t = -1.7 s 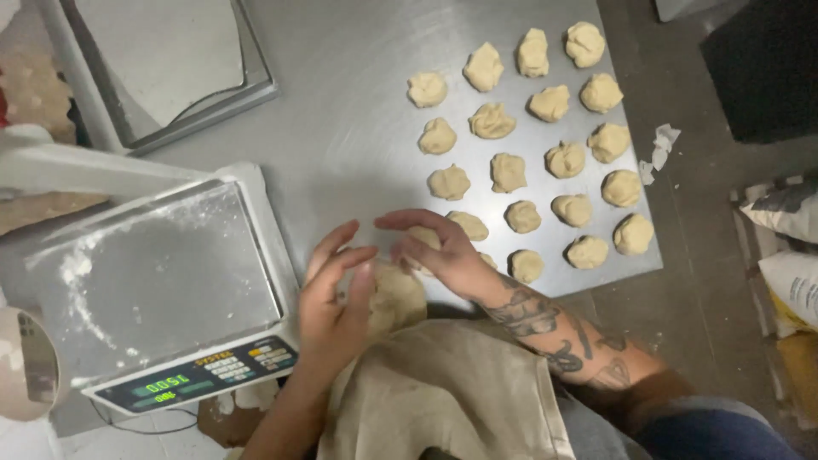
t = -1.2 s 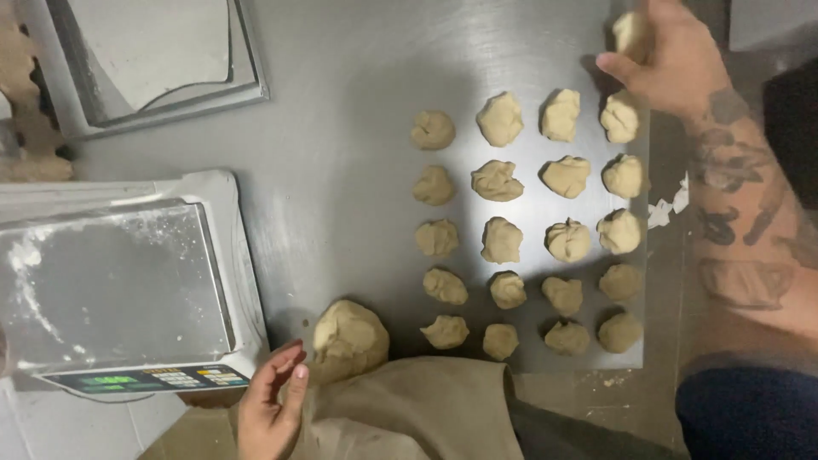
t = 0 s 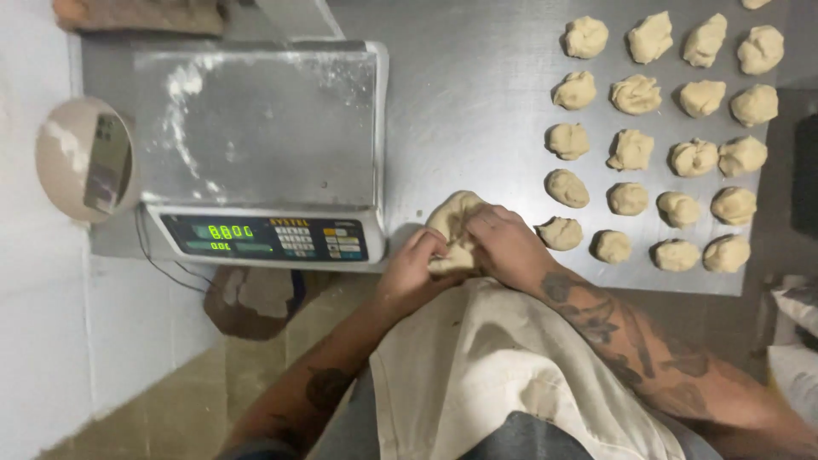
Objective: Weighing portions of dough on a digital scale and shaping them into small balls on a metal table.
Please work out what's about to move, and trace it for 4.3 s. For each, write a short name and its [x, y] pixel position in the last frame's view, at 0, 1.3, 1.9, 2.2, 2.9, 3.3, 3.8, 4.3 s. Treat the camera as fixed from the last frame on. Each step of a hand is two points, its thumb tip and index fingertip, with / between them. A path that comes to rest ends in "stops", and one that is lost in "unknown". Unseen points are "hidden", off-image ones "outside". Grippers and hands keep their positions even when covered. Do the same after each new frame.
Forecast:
large lump of dough: [456, 233] [451, 213] [468, 180] [475, 229] [436, 244] stops
small creased dough ball: hidden [301, 124] [301, 124] [301, 124] [281, 119] [394, 163] [587, 168] outside
left hand: [468, 277]/[442, 253] [454, 112]/[425, 135] [460, 219]/[456, 190] [477, 234]/[472, 217] [339, 119]/[295, 98] [384, 183]/[386, 164] [447, 223]/[449, 203] [409, 271]/[400, 252]
right hand: [477, 249]/[469, 231] [417, 201]/[428, 207] [446, 229]/[441, 152] [447, 250]/[470, 163] [431, 243]/[454, 192] [445, 246]/[463, 183] [583, 153]/[581, 140] outside

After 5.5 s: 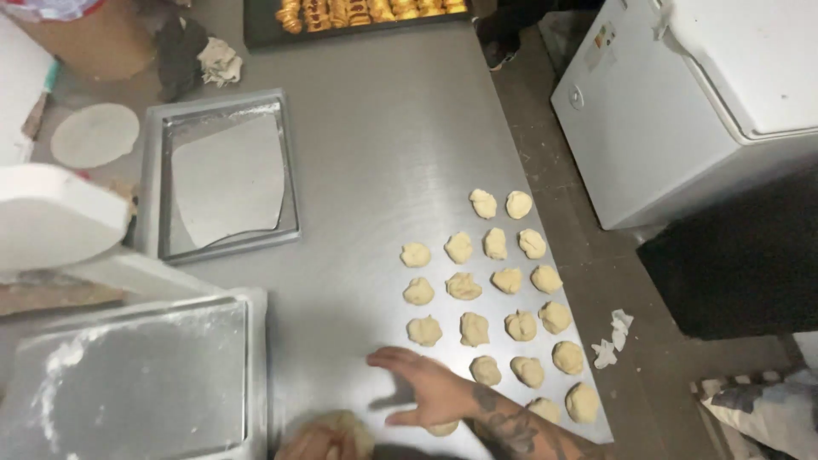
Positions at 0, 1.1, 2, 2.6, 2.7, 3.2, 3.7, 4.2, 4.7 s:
large lump of dough: [335, 437] outside outside [346, 454] [338, 443] [351, 419] [349, 429] [347, 440] [367, 439]
small folded dough ball: hidden hidden [231, 359] [148, 387] stops
left hand: [349, 430]/[341, 437] outside [254, 352]/[233, 379] outside/[345, 435] [337, 459]/[341, 444] [373, 436]/[380, 423] [364, 430]/[330, 443] [162, 378]/[145, 369] [349, 458]/[347, 432]
right hand: [388, 413]/[373, 357] outside/[352, 403] outside [341, 421]/[321, 427] [343, 419]/[325, 426] outside/[362, 437] [335, 455]/[336, 450] outside/[310, 452] [334, 437]/[328, 414]

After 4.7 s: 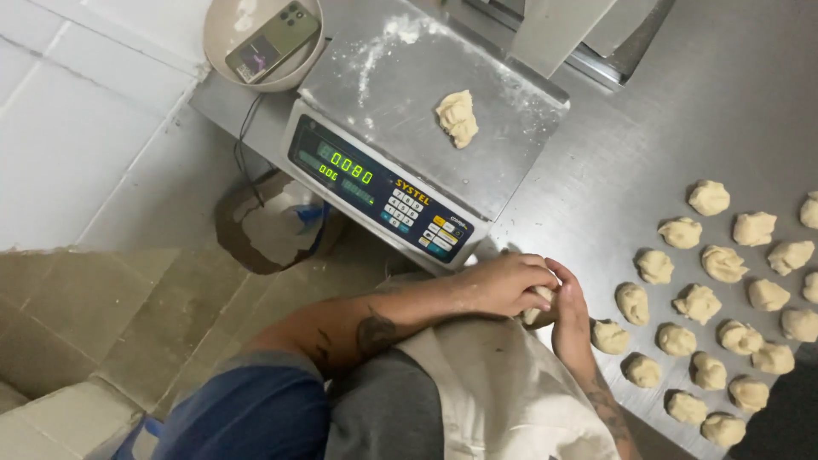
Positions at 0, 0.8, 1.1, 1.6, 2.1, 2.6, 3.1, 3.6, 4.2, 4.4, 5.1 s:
large lump of dough: [537, 299] [519, 292] [519, 292] [519, 292] [526, 295] [569, 290] [532, 308] [525, 300] [517, 292] stops
small folded dough ball: [456, 118] [497, 180] [655, 261] [801, 176] [785, 184] stops
small lumpy dough ball: hidden hidden hidden hidden hidden [571, 261] [569, 174] [472, 110] [472, 110] [476, 106] [633, 277]
left hand: [550, 306]/[556, 287] [504, 195]/[499, 157] [641, 258]/[634, 252] [546, 271]/[545, 268] [534, 289]/[525, 285] [622, 273]/[600, 249] [606, 180]/[576, 174] [552, 294]/[560, 286] [562, 289]/[552, 282] [527, 130]/[513, 118] [614, 259]/[622, 225]
right hand: [572, 286]/[547, 260] [572, 289]/[597, 263] [680, 259]/[657, 227] [774, 191]/[807, 165] [678, 304]/[681, 282] [518, 315]/[522, 292] [488, 311]/[486, 299] [507, 304]/[551, 249] [517, 307]/[542, 259] [531, 295]/[547, 262] [658, 261]/[649, 246]

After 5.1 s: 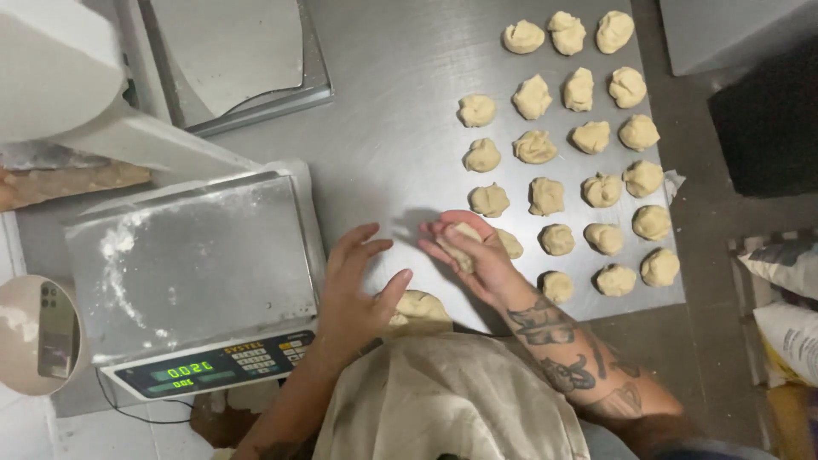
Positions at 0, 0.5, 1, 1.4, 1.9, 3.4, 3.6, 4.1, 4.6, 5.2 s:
large lump of dough: [415, 314] [415, 314] [415, 314] [415, 317] [415, 333] [404, 333] [432, 316] [414, 323] [394, 331] [406, 320]
small lumpy dough ball: [460, 243] [458, 57] stops
small flattish dough ball: hidden hidden hidden hidden [403, 312] [217, 249] [217, 249] [217, 249] [230, 248] [407, 113]
left hand: [407, 272]/[387, 242] [383, 320]/[376, 308] [386, 339]/[385, 319] [432, 320]/[419, 319] [429, 315]/[409, 300] [382, 304]/[384, 285] [443, 315]/[440, 288] [431, 308]/[419, 307] [234, 227]/[213, 223] [404, 104]/[412, 86]
right hand: [454, 224]/[442, 215] [459, 65]/[450, 39] [465, 117]/[462, 101] [445, 340]/[416, 272] [390, 335]/[380, 276] [422, 299]/[390, 276] [435, 288]/[395, 272] [438, 273]/[403, 277] [386, 327]/[376, 315] [403, 316]/[393, 308]

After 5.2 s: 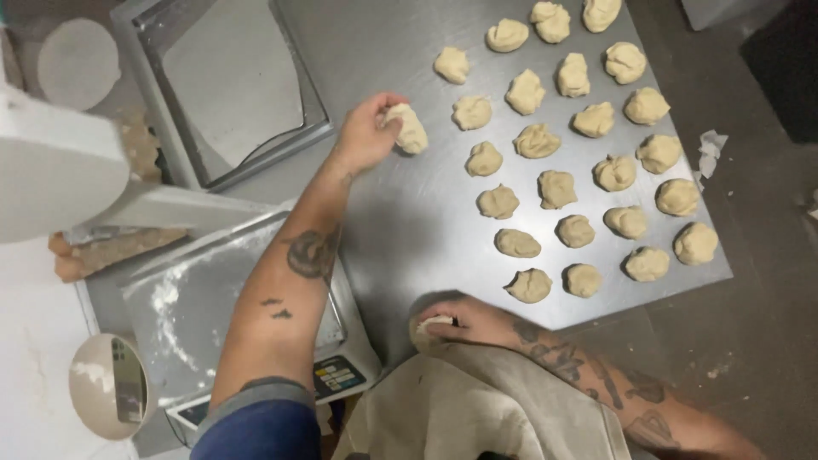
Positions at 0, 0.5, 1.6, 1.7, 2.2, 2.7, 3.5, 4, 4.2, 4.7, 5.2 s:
large lump of dough: [432, 328] [425, 307] [432, 362] [435, 350] [424, 355] [417, 324] [454, 344] [453, 373] [437, 387] [436, 372] [448, 356]
small flattish dough ball: [405, 128] [405, 79] [396, 92] stops
small rough dough ball: hidden hidden [405, 317] [402, 323] [393, 330] [337, 269] [242, 297] stops
left hand: [401, 120]/[406, 101] [425, 122]/[410, 93] [438, 318]/[408, 320] [435, 326]/[396, 314] [424, 321]/[398, 326] [344, 254]/[333, 270] [434, 337]/[426, 310] [430, 359]/[432, 354] [429, 349]/[420, 350] [299, 309]/[274, 301] [458, 363]/[443, 333]
right hand: [427, 325]/[417, 318] [429, 319]/[417, 305] [412, 367]/[397, 332] [419, 342]/[404, 311] [419, 330]/[399, 248] [394, 365]/[403, 351] [447, 295]/[439, 253] [454, 307]/[425, 296] [433, 332]/[416, 372] [440, 335]/[420, 353] [442, 300]/[423, 290]

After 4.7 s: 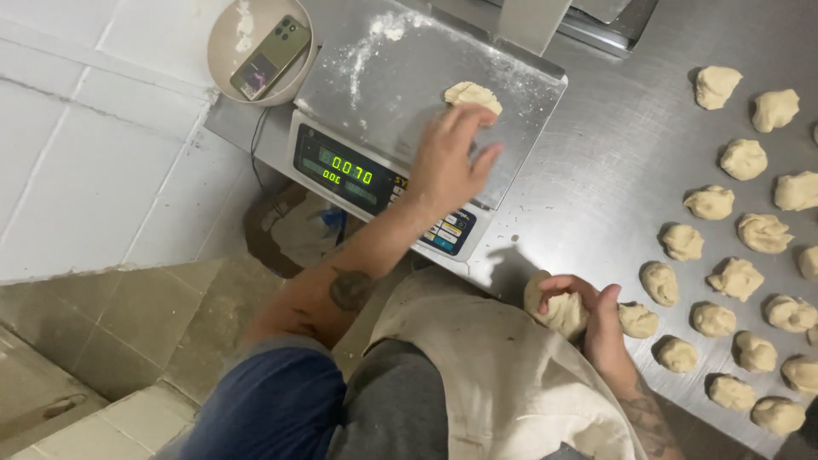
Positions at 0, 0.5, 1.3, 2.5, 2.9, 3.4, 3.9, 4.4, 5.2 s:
large lump of dough: [557, 307] [550, 306] [574, 306] [707, 294] [631, 287] [605, 317] [546, 313] [568, 344] [568, 342]
small rough dough ball: [473, 98] [473, 98] [514, 110] [688, 129] stops
small torn piece of dough: hidden hidden hidden hidden hidden [652, 296] [600, 265] [454, 93] [454, 93]
left hand: [503, 157]/[502, 130] [567, 318]/[569, 287] [499, 121]/[513, 110] [690, 330]/[751, 236] [680, 323]/[678, 256] [696, 296]/[633, 286] [634, 268]/[593, 245] [504, 152]/[502, 146] [571, 288]/[579, 286]
right hand: [623, 287]/[541, 283] [620, 265]/[561, 244] [638, 282]/[578, 267] [791, 336]/[744, 264] [585, 333]/[667, 229] [556, 319]/[565, 270] [528, 280]/[525, 257] [551, 317]/[541, 321] [579, 307]/[548, 316]

